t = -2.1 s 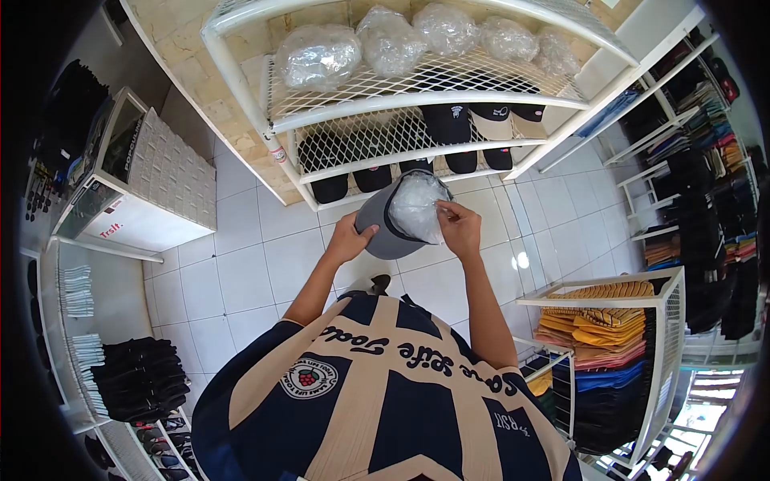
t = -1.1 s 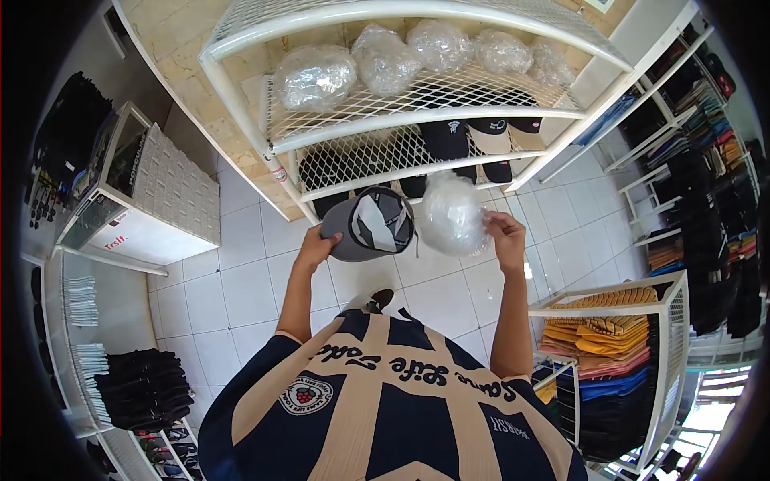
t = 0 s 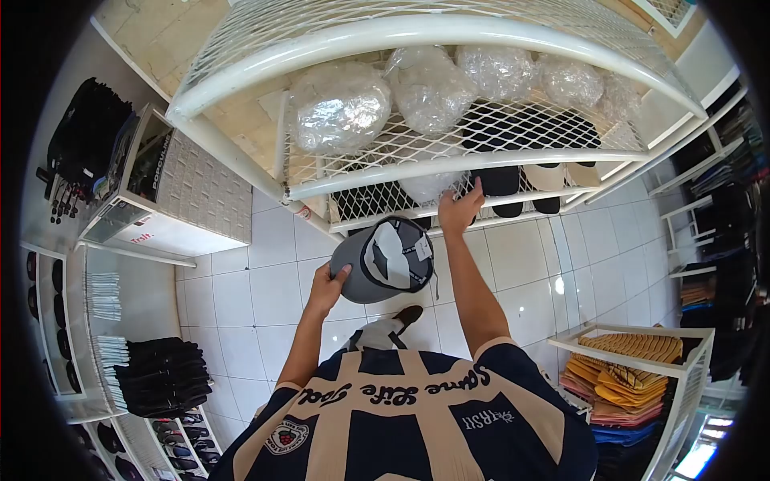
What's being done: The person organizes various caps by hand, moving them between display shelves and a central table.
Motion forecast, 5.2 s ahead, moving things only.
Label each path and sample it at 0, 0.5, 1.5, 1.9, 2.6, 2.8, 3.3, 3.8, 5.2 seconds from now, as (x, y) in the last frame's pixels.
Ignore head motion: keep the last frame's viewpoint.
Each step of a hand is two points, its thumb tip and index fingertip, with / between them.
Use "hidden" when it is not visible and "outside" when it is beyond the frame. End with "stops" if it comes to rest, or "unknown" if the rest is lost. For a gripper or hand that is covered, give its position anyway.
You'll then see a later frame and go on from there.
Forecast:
grey baseball cap: (384, 260) (398, 260) (598, 356) (597, 426) outside outside outside outside outside
clear plastic stuffing ball: (431, 179) (439, 156) (440, 170) stops
left hand: (349, 267)/(351, 264) (358, 266)/(360, 263) (510, 334)/(527, 321) (562, 354)/(559, 349) outside outside outside outside (526, 329)/(530, 322)
right hand: (449, 194)/(480, 180) (427, 174)/(454, 161) (534, 337)/(542, 326) (533, 426)/(543, 414) outside outside outside (422, 467)/(420, 460) (535, 367)/(542, 362)

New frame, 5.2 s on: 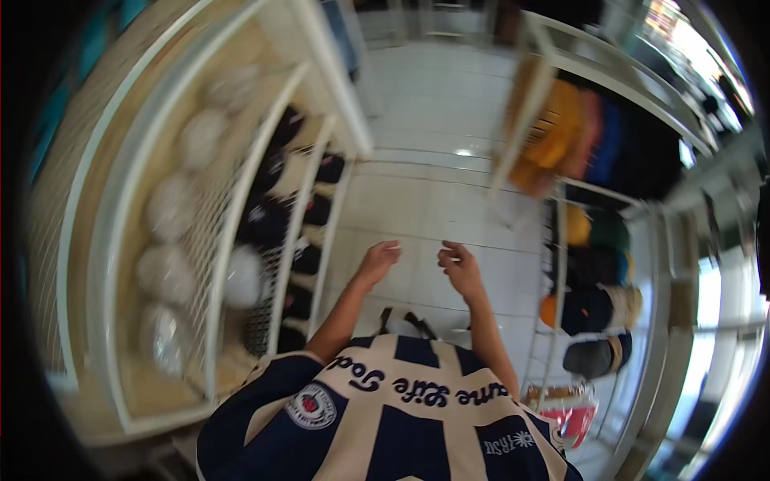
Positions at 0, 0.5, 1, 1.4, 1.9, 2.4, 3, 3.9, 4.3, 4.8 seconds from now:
black cap with white emblem: (261, 221) (261, 221) (261, 213) (266, 207) (285, 251) (304, 282) (301, 270) (314, 203) (467, 239) (604, 360)
clear plastic stuffing ball: hidden hidden hidden hidden (283, 233) (300, 242) (246, 208) stops
left hand: (398, 254)/(399, 245) (287, 241)/(281, 235) (289, 248)/(280, 244) (274, 236)/(264, 242) (297, 259)/(300, 262) (300, 290)/(298, 290) (310, 302)/(313, 304) (341, 235)/(332, 217) (431, 267)/(437, 257) (568, 347)/(578, 332)
right hand: (441, 256)/(444, 244) (304, 225)/(305, 225) (279, 216)/(284, 214) (294, 212)/(297, 205) (315, 266)/(300, 256) (305, 234)/(288, 209) (251, 217)/(242, 189) (340, 210)/(338, 215) (497, 249)/(480, 243) (577, 374)/(587, 370)

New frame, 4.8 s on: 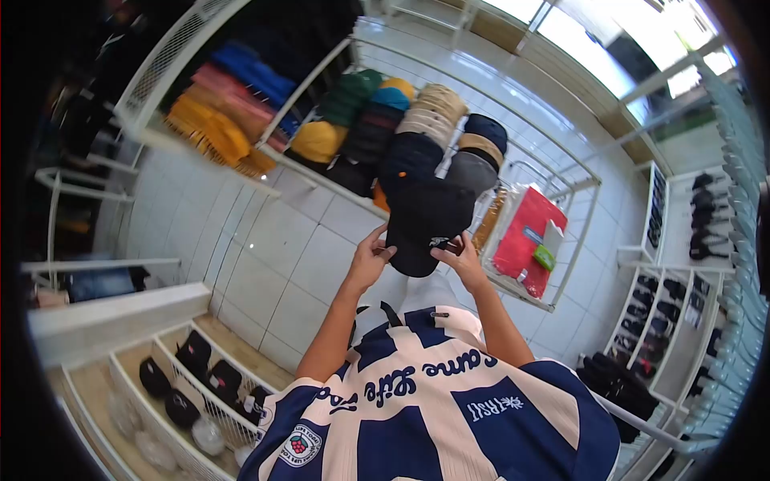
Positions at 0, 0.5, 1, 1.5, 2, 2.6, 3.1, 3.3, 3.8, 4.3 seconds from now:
black cap with white emblem: (427, 222) (461, 207) (462, 191) (467, 180) stops
black cap with cream brim: (182, 409) (182, 409) (182, 409) (182, 409) (182, 409) (182, 409) (177, 400) (179, 400) (168, 390) (174, 392)
left hand: (395, 249)/(389, 223) (441, 202)/(442, 188) (460, 186)/(447, 170) (465, 170)/(450, 152) (330, 253)/(320, 247) (216, 391)/(215, 391) (191, 413)/(183, 420) (202, 419)/(191, 421) (197, 417)/(189, 423) (189, 386)/(196, 385)
right hand: (435, 251)/(447, 226) (484, 192)/(480, 206) (481, 172)/(493, 192) (476, 176)/(497, 177) (371, 221)/(376, 206) (200, 371)/(201, 367) (184, 388)/(189, 379) (185, 387)/(188, 379) (180, 364)/(179, 358) (186, 375)/(181, 381)

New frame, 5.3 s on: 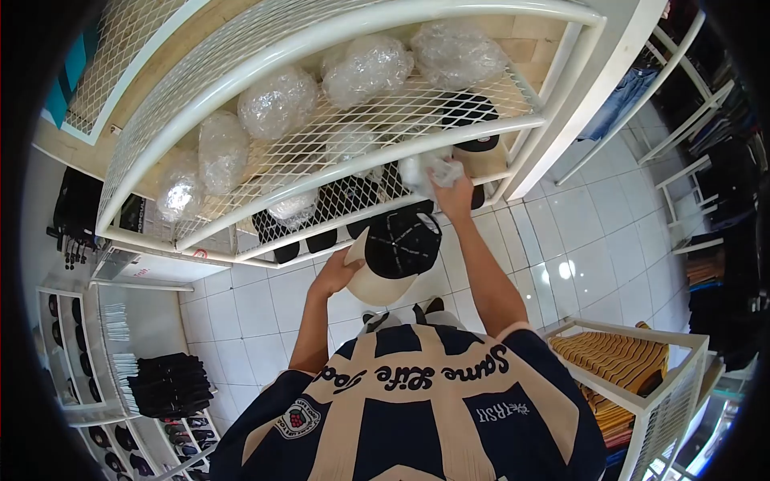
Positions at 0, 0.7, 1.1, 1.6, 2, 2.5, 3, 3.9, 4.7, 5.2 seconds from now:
black cap with cream brim: (395, 254) (432, 263) (486, 304) (436, 442) outside outside outside outside stops
clear plastic stuffing ball: (428, 170) (409, 171) stops
left hand: (365, 262)/(366, 252) (406, 266)/(411, 253) (448, 289)/(463, 266) (455, 429)/(466, 426) outside outside outside/(391, 480) (442, 431)/(445, 425) (426, 233)/(430, 228) (468, 196)/(468, 191)
right hand: (433, 179)/(449, 165) (400, 255)/(426, 229) (509, 320)/(504, 306) (425, 457)/(435, 445) outside (364, 475)/(358, 471) outside/(372, 478) (420, 467)/(428, 460) (460, 237)/(459, 228) (489, 164)/(489, 170)

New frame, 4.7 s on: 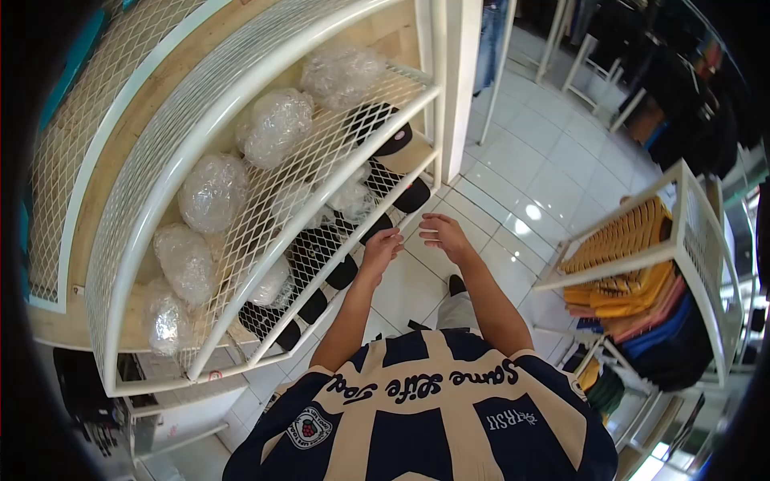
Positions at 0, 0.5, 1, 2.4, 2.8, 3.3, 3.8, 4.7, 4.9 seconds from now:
black cap with tan brim: (392, 141) (399, 135) (414, 146) (420, 217) (423, 221) (490, 176) (548, 307) outside outside
clear plastic stuffing ball: hidden hidden (410, 146) (392, 146) (388, 153) stops
left hand: (399, 236)/(399, 232) (414, 184)/(411, 182) (427, 157)/(424, 168) (393, 242)/(392, 247) (391, 247)/(391, 246) (474, 208)/(473, 196) (531, 272)/(535, 265) outside outside
right hand: (428, 221)/(423, 216) (415, 152)/(418, 158) (437, 189)/(441, 183) (402, 150)/(395, 122) (411, 167)/(410, 132) (472, 187)/(479, 168) (563, 332)/(558, 316) outside outside

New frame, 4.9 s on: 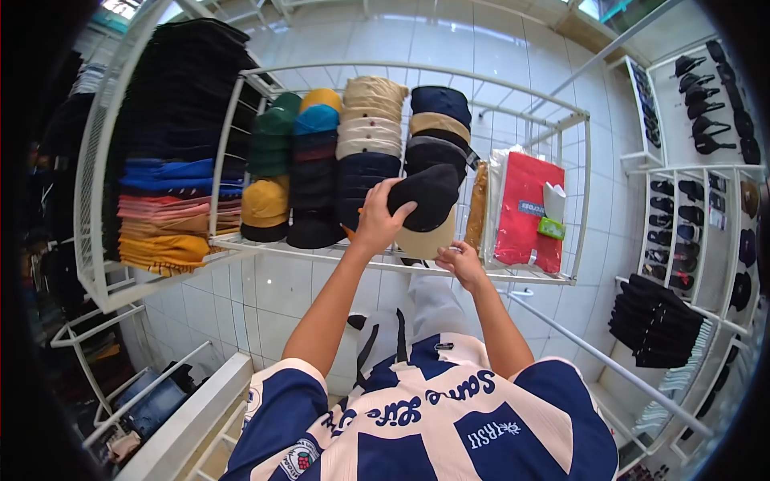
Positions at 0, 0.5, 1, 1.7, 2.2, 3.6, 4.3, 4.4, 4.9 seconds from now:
black cap with tan brim: (425, 208) (433, 189) (433, 181) stops
black cap with small white lettering: (400, 463) (400, 463) (400, 463) (400, 463) (404, 471) (361, 355) (435, 211) (438, 203) (430, 167)
left hand: (412, 203)/(402, 184) (440, 208)/(424, 175) (354, 286)/(344, 274) (404, 445)/(400, 443) (420, 459)/(418, 456) (375, 376)/(369, 366) (422, 233)/(408, 227) (432, 220)/(414, 214) (428, 174)/(414, 171)
right hand: (440, 248)/(443, 242) (426, 225)/(423, 226) (411, 238)/(421, 221) (388, 440)/(385, 436) (404, 461)/(406, 456) (408, 359)/(402, 348) (444, 242)/(454, 242) (444, 225)/(453, 226) (440, 177)/(447, 174)

